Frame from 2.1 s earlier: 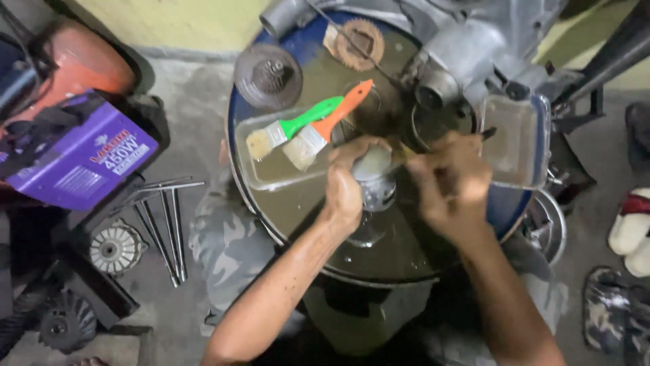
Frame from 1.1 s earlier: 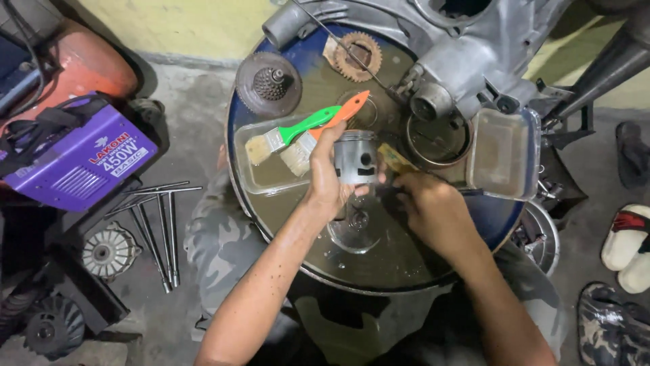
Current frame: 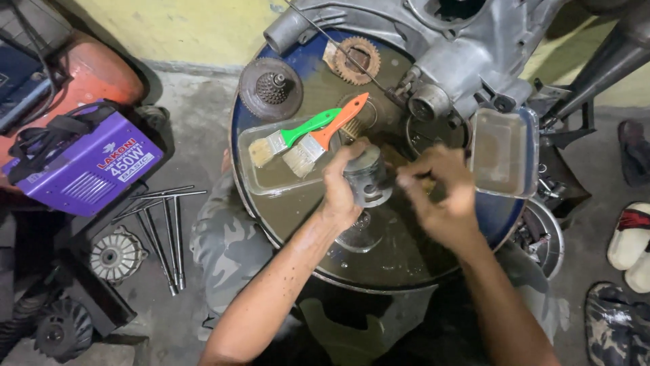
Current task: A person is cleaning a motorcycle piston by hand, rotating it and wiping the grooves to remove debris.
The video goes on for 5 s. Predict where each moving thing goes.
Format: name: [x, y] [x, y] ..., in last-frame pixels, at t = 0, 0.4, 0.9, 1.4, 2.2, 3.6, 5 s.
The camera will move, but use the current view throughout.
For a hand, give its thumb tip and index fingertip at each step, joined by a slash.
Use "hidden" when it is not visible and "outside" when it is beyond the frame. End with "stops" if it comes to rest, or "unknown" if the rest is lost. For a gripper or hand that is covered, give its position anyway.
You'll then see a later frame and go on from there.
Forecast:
silver motorcycle piston: [368, 177] [363, 176] [364, 181] [372, 183] [370, 187] stops
thin black cleaning brush: [421, 175] [407, 175] [420, 164] [431, 159] [432, 162] [438, 164] [429, 173]
left hand: [360, 144]/[372, 150] [347, 142]/[359, 151] [357, 152]/[370, 164] [372, 149]/[394, 154] [371, 152]/[396, 151] [373, 160]/[388, 159] [367, 163]/[385, 167]
right hand: [400, 175]/[402, 175] [381, 173]/[383, 177] [403, 160]/[406, 166] [408, 152]/[413, 163] [410, 159]/[412, 170] [409, 166]/[413, 186] [399, 178]/[404, 190]

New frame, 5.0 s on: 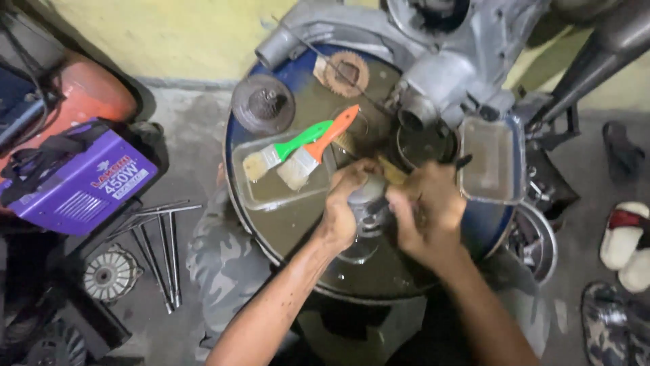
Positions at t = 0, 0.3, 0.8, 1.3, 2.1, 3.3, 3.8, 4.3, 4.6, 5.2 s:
silver motorcycle piston: [369, 203] [368, 206] [377, 213] [362, 192] [369, 199] [367, 200] [366, 198] [349, 162] [352, 165] [353, 183]
thin black cleaning brush: [421, 186] [424, 185] [426, 176] [505, 161] [427, 172] [425, 169] [416, 173] [416, 185] [411, 181] [430, 177]
left hand: [362, 176]/[380, 180] [366, 176]/[380, 177] [385, 183]/[401, 196] [353, 154]/[371, 170] [359, 162]/[378, 173] [363, 166]/[386, 168] [353, 164]/[374, 162] [367, 158]/[364, 146] [373, 161]/[370, 148] [339, 145]/[364, 158]
right hand: [393, 191]/[399, 203] [391, 190]/[398, 203] [397, 173]/[404, 187] [514, 169]/[510, 153] [400, 179]/[394, 179] [404, 165]/[410, 180] [388, 172]/[397, 187] [402, 184]/[395, 175] [374, 181]/[374, 170] [410, 173]/[407, 169]

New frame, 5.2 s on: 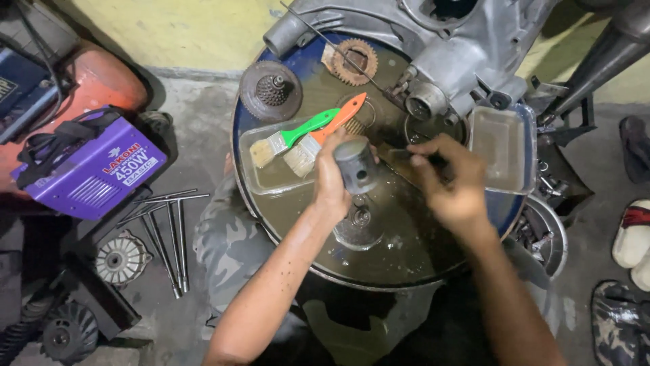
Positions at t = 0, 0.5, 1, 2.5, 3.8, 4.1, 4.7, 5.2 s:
silver motorcycle piston: [356, 167] [366, 177] [368, 178] [344, 157] [364, 176] [370, 177] [368, 181] [370, 183]
thin black cleaning brush: [435, 159] [401, 173] [420, 147] [414, 172] [402, 181] [414, 171] [420, 175] [427, 159]
left hand: [341, 128]/[367, 141] [354, 143]/[373, 147] [361, 140]/[378, 152] [323, 123]/[362, 140] [354, 139]/[364, 149] [362, 140]/[375, 148] [356, 145]/[369, 154] [364, 143]/[378, 150]
right hand: [414, 155]/[410, 151] [375, 166]/[372, 171] [400, 146]/[396, 153] [388, 172]/[384, 164] [374, 178]/[372, 183] [392, 165]/[394, 170] [393, 170]/[404, 187] [402, 160]/[408, 175]

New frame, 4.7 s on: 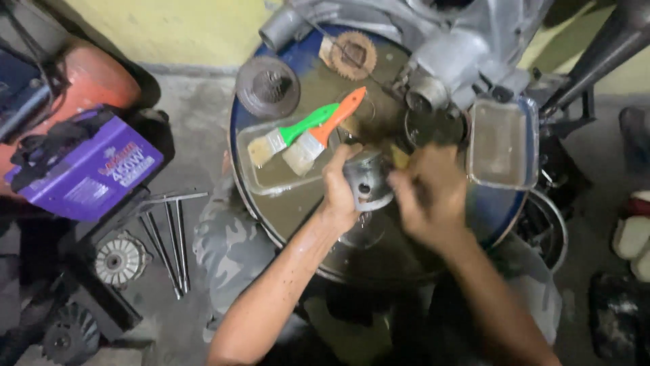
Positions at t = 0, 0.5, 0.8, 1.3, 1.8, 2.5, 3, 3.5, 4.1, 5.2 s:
silver motorcycle piston: [368, 181] [370, 184] [373, 184] [360, 173] [362, 173] [366, 173] [354, 163] [359, 162] [365, 169] [362, 169]
thin black cleaning brush: [421, 175] [429, 159] [440, 156] [433, 161] [427, 166] [427, 161] [420, 163] [410, 180] [409, 167] [412, 182]
left hand: [356, 145]/[369, 153] [364, 143]/[378, 150] [362, 144]/[385, 160] [349, 135]/[377, 150] [353, 136]/[382, 151] [359, 139]/[384, 155] [340, 130]/[367, 146] [353, 124]/[374, 140] [363, 135]/[372, 143] [350, 137]/[369, 143]
right hand: [394, 171]/[405, 187] [403, 161]/[409, 175] [416, 148]/[423, 161] [410, 156]/[406, 153] [404, 160]/[401, 153] [395, 164]/[396, 156] [403, 166]/[401, 158] [387, 183]/[389, 180] [383, 171]/[380, 173] [387, 178]/[386, 183]

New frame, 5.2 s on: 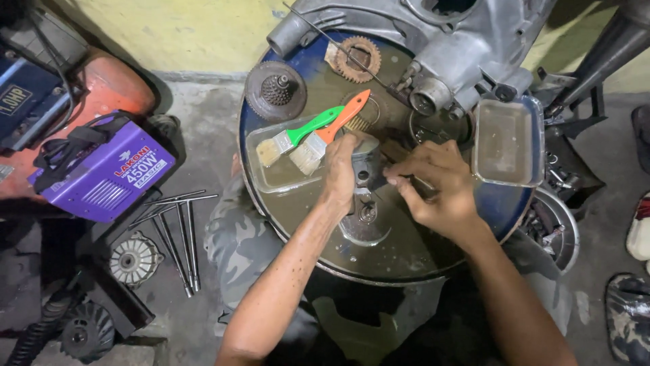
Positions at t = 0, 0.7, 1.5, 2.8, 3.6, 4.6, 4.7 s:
silver motorcycle piston: [367, 167] [358, 145] [373, 167] [362, 165] [349, 140] [370, 150] [375, 152]
thin black cleaning brush: [414, 178] [412, 164] [416, 162] [438, 141] [413, 177] [421, 151] [421, 151]
left hand: [354, 136]/[373, 141] [383, 141]/[375, 128] [369, 131]/[376, 141] [359, 135]/[367, 147] [362, 129]/[364, 129] [378, 145]/[380, 126] [384, 145]/[385, 124]
right hand: [390, 174]/[389, 179] [388, 170]/[376, 158] [398, 160]/[394, 157] [410, 142]/[410, 141] [414, 185]/[417, 179] [414, 163]/[421, 152] [416, 158]/[419, 153]

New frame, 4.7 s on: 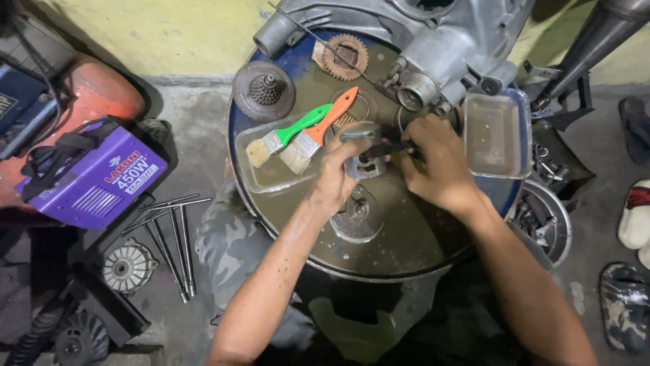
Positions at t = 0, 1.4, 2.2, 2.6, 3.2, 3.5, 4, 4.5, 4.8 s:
silver motorcycle piston: [363, 149] [350, 149] [354, 150] [357, 152] [357, 151] [357, 151] [357, 150] [351, 149] [346, 146]
thin black cleaning brush: [408, 146] [415, 150] [413, 161] [417, 161] [414, 158] [413, 160] [417, 160] [410, 159] [410, 154]
left hand: [371, 141]/[372, 121] [375, 140]/[362, 123] [387, 155]/[368, 129] [389, 156]/[371, 131] [387, 152]/[371, 129] [388, 151]/[373, 128] [391, 155]/[365, 123] [386, 159]/[361, 124] [381, 155]/[352, 121]
right hand: [404, 154]/[406, 149] [402, 148]/[423, 165] [398, 156]/[428, 177] [399, 157]/[432, 178] [395, 157]/[428, 175] [395, 156]/[429, 178] [398, 159]/[434, 178] [392, 166]/[428, 181] [391, 156]/[416, 160]

